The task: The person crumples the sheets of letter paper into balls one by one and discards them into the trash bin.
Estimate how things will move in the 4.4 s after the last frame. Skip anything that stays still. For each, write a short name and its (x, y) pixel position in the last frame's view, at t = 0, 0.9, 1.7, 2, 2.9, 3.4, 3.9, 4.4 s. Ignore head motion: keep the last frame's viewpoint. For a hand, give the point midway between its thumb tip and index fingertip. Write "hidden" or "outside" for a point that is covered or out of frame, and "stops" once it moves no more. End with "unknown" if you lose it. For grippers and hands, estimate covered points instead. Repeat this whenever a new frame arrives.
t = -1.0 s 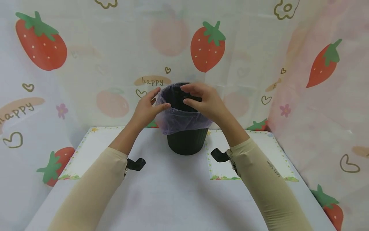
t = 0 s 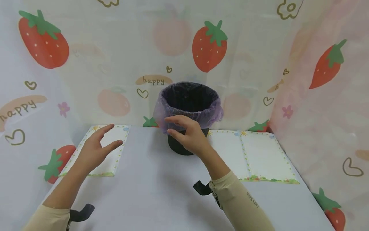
white letter paper with decorated border: (99, 150) (101, 150) (107, 152) (111, 155) (122, 165) (125, 171) stops
left hand: (120, 132) (90, 153) (94, 162) (97, 164) (109, 177) (112, 182) (108, 184) (109, 184)
right hand: (166, 126) (153, 148) (144, 152) (146, 150) (150, 146) stops

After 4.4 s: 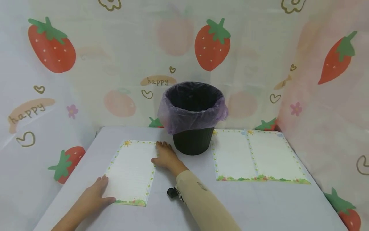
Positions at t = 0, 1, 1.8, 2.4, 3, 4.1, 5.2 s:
white letter paper with decorated border: (131, 171) (132, 170) (129, 166) (122, 161) (135, 161) (167, 157) (176, 142)
left hand: (115, 184) (115, 183) (113, 179) (106, 171) (116, 167) (151, 158) (165, 145)
right hand: (155, 148) (157, 145) (149, 149) (145, 147) (156, 148) (187, 150) (202, 142)

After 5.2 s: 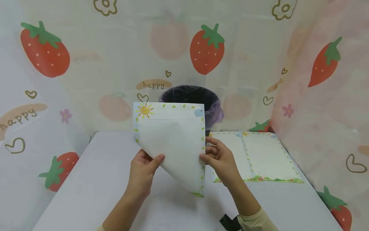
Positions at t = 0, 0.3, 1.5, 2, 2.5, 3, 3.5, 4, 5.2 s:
white letter paper with decorated border: (173, 145) (173, 145) (190, 162) (193, 169) (186, 172) (170, 147) (164, 145) (172, 150) (190, 161)
left hand: (162, 148) (163, 148) (180, 160) (182, 166) (182, 169) (170, 155) (169, 152) (177, 158) (187, 168)
right hand: (198, 145) (193, 153) (191, 157) (190, 157) (183, 163) (195, 151) (182, 165) (184, 162) (187, 159)

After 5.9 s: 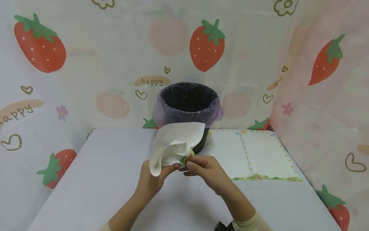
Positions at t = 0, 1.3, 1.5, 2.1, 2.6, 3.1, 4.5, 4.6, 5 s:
white letter paper with decorated border: (175, 146) (173, 151) (175, 148) (173, 149) (167, 147) (179, 152) (186, 168) stops
left hand: (175, 158) (178, 156) (180, 158) (180, 161) (168, 151) (173, 154) (178, 160) (179, 163) (179, 166)
right hand: (182, 160) (178, 162) (183, 160) (184, 164) (184, 159) (184, 159) (181, 165) (182, 166) (183, 168)

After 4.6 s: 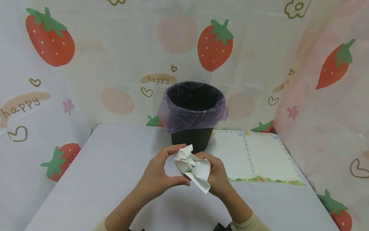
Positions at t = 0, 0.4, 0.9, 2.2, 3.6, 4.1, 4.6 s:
right hand: (186, 164) (187, 167) (191, 162) (183, 163) (185, 161) (192, 163) (192, 159)

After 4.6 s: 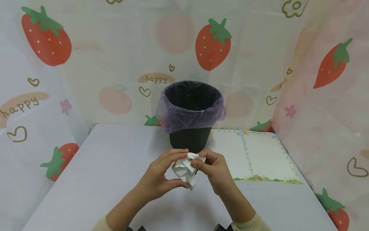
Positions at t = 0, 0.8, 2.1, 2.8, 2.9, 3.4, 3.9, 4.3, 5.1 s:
white letter paper with decorated border: (187, 168) (174, 158) (193, 164) (188, 169) (187, 167) (181, 161) (178, 164) (179, 164) (182, 165)
left hand: (186, 168) (172, 156) (186, 164) (188, 166) (188, 164) (183, 157) (182, 160) stops
right hand: (190, 159) (177, 161) (195, 159) (190, 156) (190, 155) (184, 161) stops

